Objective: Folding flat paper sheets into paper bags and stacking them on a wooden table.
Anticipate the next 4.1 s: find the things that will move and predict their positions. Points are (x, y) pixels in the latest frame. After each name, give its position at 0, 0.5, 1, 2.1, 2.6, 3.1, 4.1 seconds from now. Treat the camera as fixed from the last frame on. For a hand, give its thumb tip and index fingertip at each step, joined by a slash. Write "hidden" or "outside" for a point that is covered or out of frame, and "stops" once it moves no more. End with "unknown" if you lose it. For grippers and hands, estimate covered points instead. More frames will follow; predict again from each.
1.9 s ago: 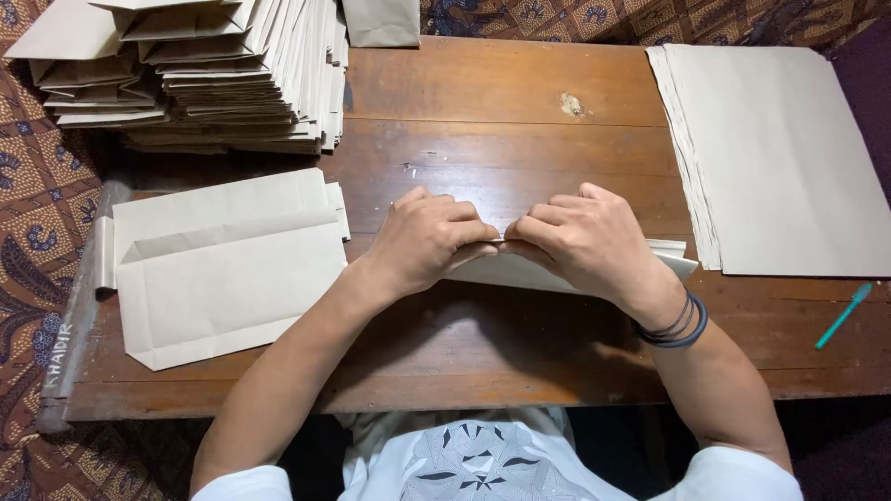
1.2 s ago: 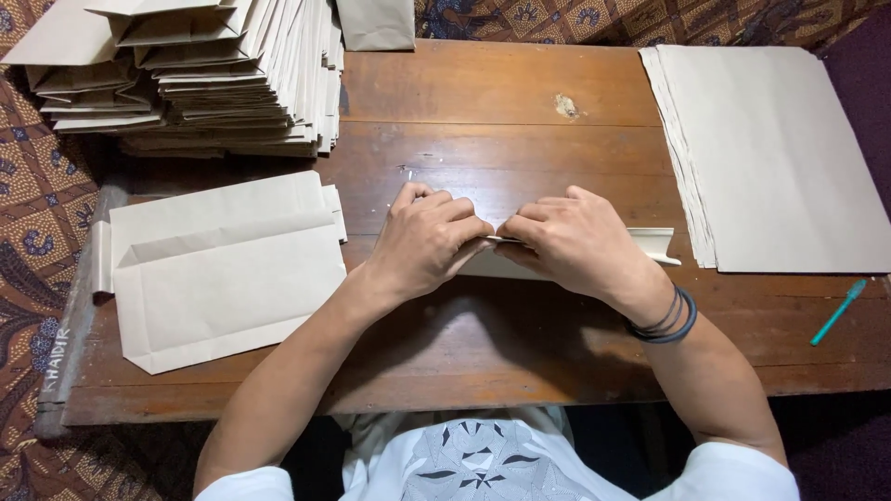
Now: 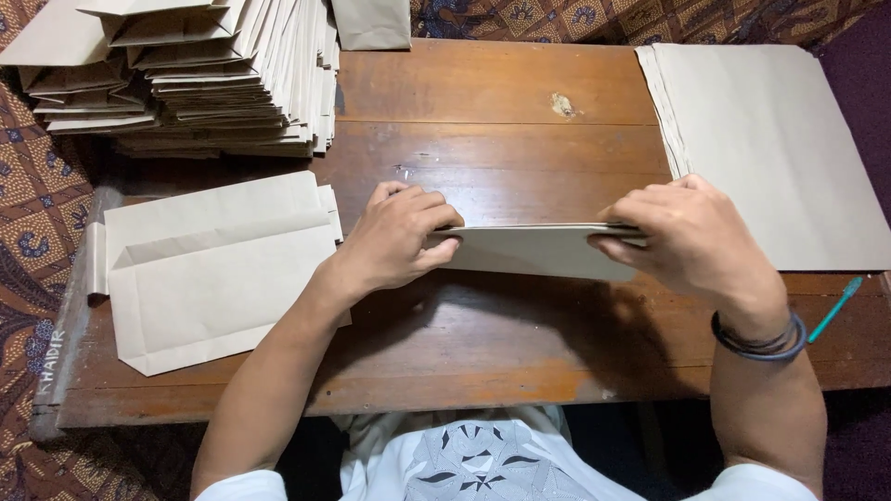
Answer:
folded brown paper bag: (526, 249) (535, 231) (530, 220) (538, 222) (541, 224) (543, 224) (528, 222)
left hand: (456, 241)/(453, 233) (505, 232)/(505, 207) (515, 215)/(523, 186) (528, 207)/(545, 168) (526, 207)/(539, 194) (531, 210)/(542, 201) (530, 225)/(531, 183)
right hand: (599, 245)/(609, 229) (595, 203)/(616, 134) (570, 192)/(597, 141) (602, 178)/(624, 170) (604, 173)/(638, 169) (605, 177)/(641, 167) (588, 184)/(598, 176)

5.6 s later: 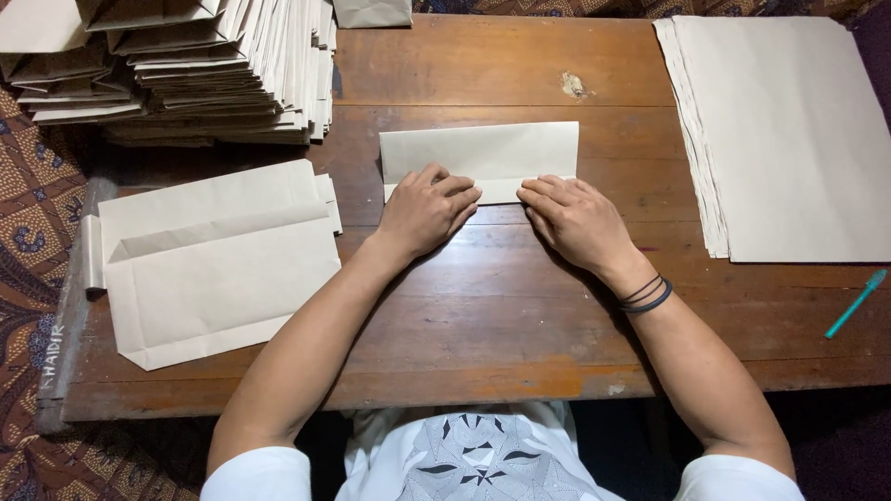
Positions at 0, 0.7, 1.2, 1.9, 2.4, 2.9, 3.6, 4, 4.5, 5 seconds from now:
folded brown paper bag: (480, 163) (480, 163) (481, 160) (481, 160) (482, 162) (483, 157) (479, 185) (491, 236) (515, 256) (529, 269)
left hand: (475, 205)/(479, 193) (476, 205)/(478, 196) (477, 216)/(486, 204) (459, 204)/(465, 184) (388, 219)/(393, 210) (393, 222)/(392, 167) (425, 197)/(424, 190) (423, 208)/(409, 176) (447, 220)/(441, 212) (445, 225)/(445, 224)
right hand: (527, 208)/(518, 193) (503, 222)/(491, 202) (506, 223)/(494, 201) (578, 206)/(571, 186) (577, 203)/(573, 187) (578, 203)/(573, 183) (519, 204)/(518, 164) (529, 208)/(523, 202) (485, 229)/(487, 224) (492, 235)/(499, 234)

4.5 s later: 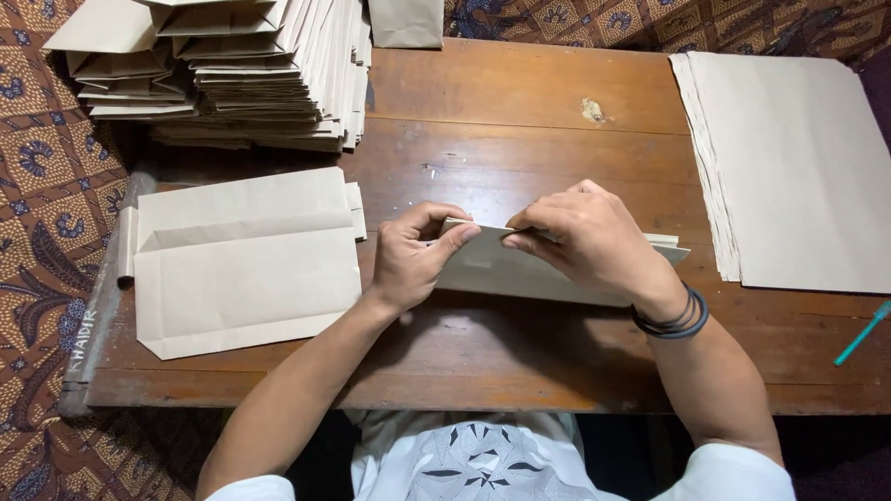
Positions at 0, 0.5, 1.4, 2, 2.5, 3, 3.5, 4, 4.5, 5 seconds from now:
folded brown paper bag: (540, 264) (554, 277) (538, 272) (542, 266) (544, 277) (545, 275) (559, 240) stops
left hand: (477, 228)/(471, 219) (475, 232)/(476, 230) (531, 241)/(524, 236) (487, 244)/(486, 240) (492, 253)/(493, 250) (455, 250)/(450, 253) (539, 227)/(539, 217) (564, 212)/(578, 194) (569, 220)/(579, 206) (570, 223)/(573, 212)
right hand: (512, 238)/(514, 233) (519, 244)/(525, 243) (558, 245)/(567, 242) (578, 243)/(591, 240) (552, 251)/(565, 247) (641, 238)/(646, 229) (615, 208)/(636, 140) (604, 209)/(638, 147) (600, 227)/(623, 185) (592, 232)/(631, 167)

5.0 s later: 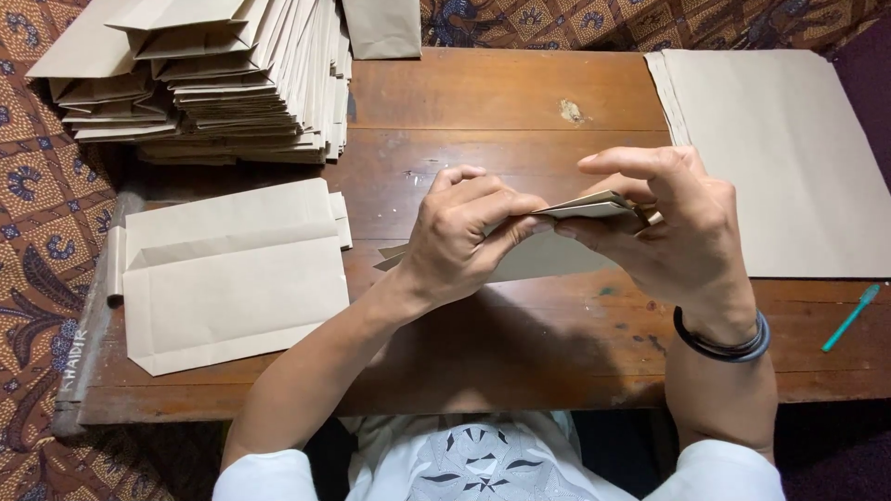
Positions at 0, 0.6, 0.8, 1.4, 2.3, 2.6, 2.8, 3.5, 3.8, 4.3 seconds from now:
folded brown paper bag: (532, 245) (541, 247) (541, 251) (594, 219) (515, 204) (512, 203) stops
left hand: (541, 221)/(543, 211) (544, 217)/(549, 212) (544, 215)/(546, 209) (546, 235)/(523, 239) (431, 192)/(422, 151) (476, 221)/(471, 190) (478, 228)/(469, 192) (467, 229)/(464, 194) (449, 218)/(459, 199) (452, 221)/(462, 204)
right hand: (563, 229)/(594, 164) (618, 196)/(667, 159) (620, 184)/(642, 158) (732, 130)/(775, 107) (599, 192)/(598, 167) (597, 186)/(600, 160) (565, 182)/(574, 148) (531, 221)/(544, 177) (532, 219)/(544, 178) (477, 256)/(492, 208)

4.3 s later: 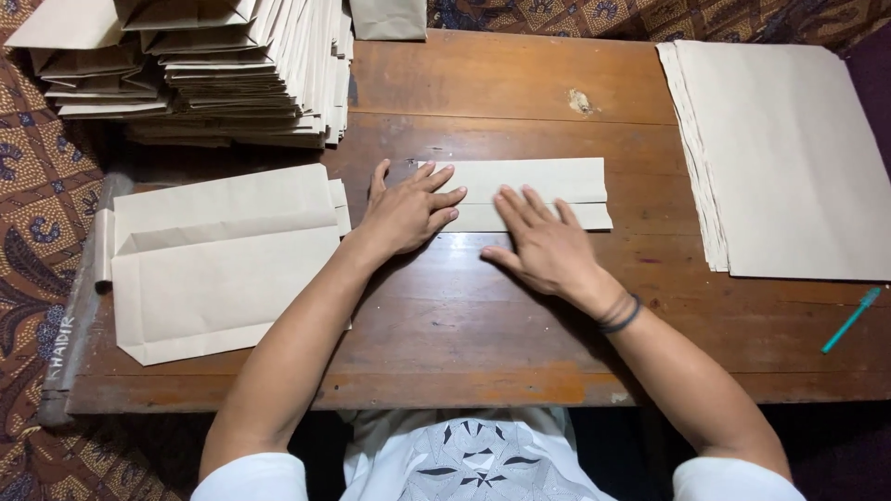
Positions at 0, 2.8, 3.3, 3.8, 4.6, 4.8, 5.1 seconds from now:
folded brown paper bag: (512, 195) (537, 221) (537, 221) (538, 220) (526, 209) stops
right hand: (481, 249)/(496, 200) (550, 171)/(573, 141) (550, 172)/(573, 141) (551, 173)/(572, 141) (547, 165)/(573, 137) stops

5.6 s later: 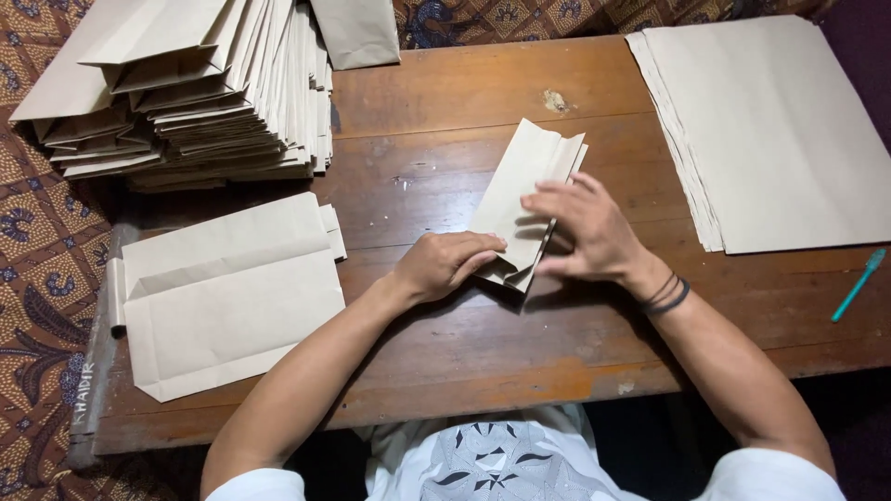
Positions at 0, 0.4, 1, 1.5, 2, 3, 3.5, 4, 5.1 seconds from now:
folded brown paper bag: (523, 206) (530, 220) (559, 235) (560, 226) (558, 230) (557, 232) (557, 235) (557, 236) (558, 246)
left hand: (491, 254)/(504, 248) (471, 236)/(492, 228) (464, 224)/(467, 218) (454, 215)/(456, 199) (460, 224)/(450, 190) (473, 236)/(454, 199) (478, 242)/(458, 203) (482, 246)/(464, 207) (484, 250)/(480, 232)
right hand: (528, 266)/(523, 202) (524, 273)/(531, 229) (531, 230)/(527, 229) (502, 218)/(492, 213) (497, 217)/(482, 209) (504, 221)/(483, 202) (500, 233)/(475, 203) (503, 235)/(481, 215) (498, 234)/(490, 235)

